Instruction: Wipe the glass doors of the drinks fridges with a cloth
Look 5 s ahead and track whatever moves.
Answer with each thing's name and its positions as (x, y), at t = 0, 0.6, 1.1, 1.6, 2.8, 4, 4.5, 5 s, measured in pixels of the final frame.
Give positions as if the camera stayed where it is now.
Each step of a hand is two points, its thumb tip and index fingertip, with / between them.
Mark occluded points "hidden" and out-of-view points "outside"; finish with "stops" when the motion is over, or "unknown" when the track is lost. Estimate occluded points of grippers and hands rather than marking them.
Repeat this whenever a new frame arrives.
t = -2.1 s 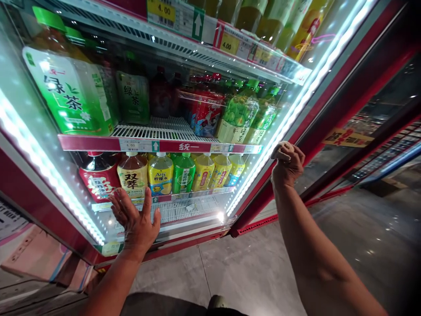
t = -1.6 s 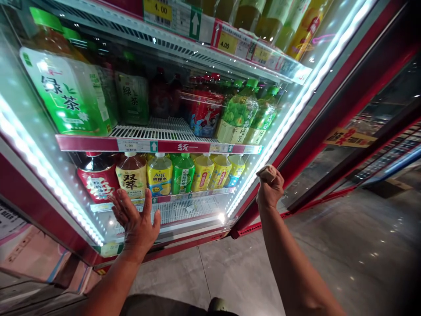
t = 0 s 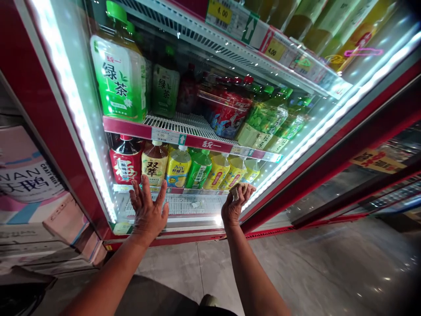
beige cleaning cloth: (239, 190) (220, 185) (206, 180) (189, 174) (124, 169) (128, 186) (158, 190) (181, 190)
left hand: (166, 202)/(164, 182) (157, 201)/(155, 180) (149, 201)/(145, 178) (139, 197)/(133, 173) (95, 193)/(81, 168) (103, 193)/(90, 174) (145, 200)/(125, 180) (164, 203)/(154, 183)
right hand: (231, 193)/(237, 184) (205, 192)/(214, 182) (193, 191)/(194, 178) (180, 190)/(170, 177) (113, 190)/(94, 180) (120, 204)/(108, 196) (148, 208)/(137, 203) (175, 203)/(164, 197)

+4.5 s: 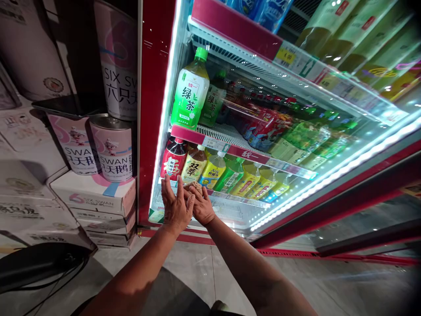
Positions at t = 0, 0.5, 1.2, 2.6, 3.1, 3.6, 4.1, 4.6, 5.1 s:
beige cleaning cloth: (195, 188) (215, 192) (240, 189) (278, 198) (296, 205) (304, 214) (288, 216) (276, 209) (262, 202)
left hand: (192, 194)/(180, 175) (203, 200)/(198, 181) (204, 202)/(213, 185) (211, 206)/(222, 193) (214, 206)/(225, 194) (210, 206)/(222, 192) (205, 208)/(218, 194) (198, 208)/(207, 192) (189, 205)/(188, 183)
right hand: (186, 202)/(178, 196) (208, 202)/(200, 195) (228, 201)/(232, 189) (272, 202)/(281, 192) (290, 204)/(301, 199) (306, 208)/(308, 203) (287, 210)/(295, 209) (269, 206)/(283, 206) (253, 202)/(264, 198)

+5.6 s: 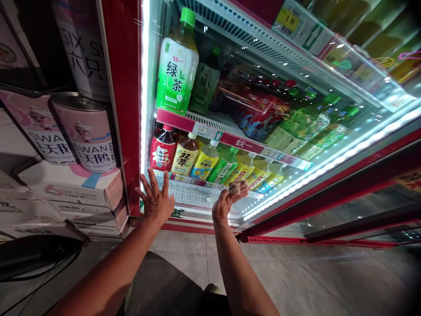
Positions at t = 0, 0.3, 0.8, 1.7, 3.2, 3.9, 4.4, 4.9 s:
beige cleaning cloth: (237, 188) (224, 193) (210, 184) (174, 171) (169, 184) (193, 187) (210, 190) (222, 196)
left hand: (172, 195)/(165, 172) (169, 195)/(162, 172) (166, 192)/(155, 168) (151, 187)/(143, 166) (148, 188)/(137, 169) (170, 202)/(177, 182) (182, 203)/(191, 186) (191, 206)/(205, 191)
right hand: (226, 191)/(242, 185) (210, 196)/(228, 189) (197, 195)/(202, 184) (165, 186)/(155, 174) (163, 197)/(150, 190) (188, 200)/(176, 191) (203, 201)/(196, 191) (215, 204)/(211, 194)

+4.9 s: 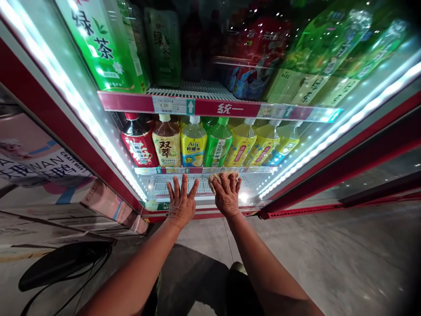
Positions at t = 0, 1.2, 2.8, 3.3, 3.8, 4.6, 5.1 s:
beige cleaning cloth: (224, 180) (261, 182) (297, 182) (281, 184) (266, 184) (242, 183) (226, 184)
left hand: (191, 198)/(197, 181) (214, 197)/(223, 183) (212, 203)/(222, 187) (206, 205)/(217, 190) (197, 209)/(207, 192) (182, 209)/(192, 192) (173, 211)/(183, 193)
right hand: (218, 190)/(210, 181) (251, 184)/(268, 174) (291, 186)/(303, 179) (273, 183)/(286, 180) unknown

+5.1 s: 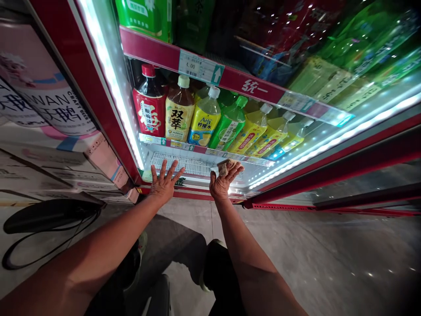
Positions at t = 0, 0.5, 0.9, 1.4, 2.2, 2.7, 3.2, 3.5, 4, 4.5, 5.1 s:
beige cleaning cloth: (226, 168) (216, 165) (208, 161) (192, 159) (173, 156) (158, 149) (149, 145) (149, 153) (149, 165) (175, 167) (202, 176)
left hand: (170, 184)/(183, 169) (169, 183)/(179, 166) (164, 183)/(175, 165) (158, 183)/(171, 165) (154, 173)/(147, 159) (134, 166)/(136, 163) unknown
right hand: (211, 174)/(225, 162) (202, 173)/(209, 160) (196, 173)/(198, 161) (184, 174)/(175, 163) (167, 170)/(154, 160) (152, 165)/(136, 155) (139, 161)/(122, 150) (134, 177)/(125, 169) (144, 178)/(135, 171) (171, 178)/(162, 170) (196, 184)/(191, 175)

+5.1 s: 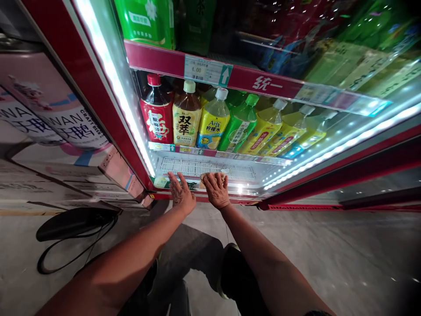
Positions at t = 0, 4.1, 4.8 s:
beige cleaning cloth: (213, 179) (252, 191) (233, 188)
left hand: (191, 195)/(178, 174) (211, 213)/(220, 193) (205, 210)/(216, 194)
right hand: (208, 188)/(201, 179) (248, 188)/(256, 188) (224, 188)/(240, 186)

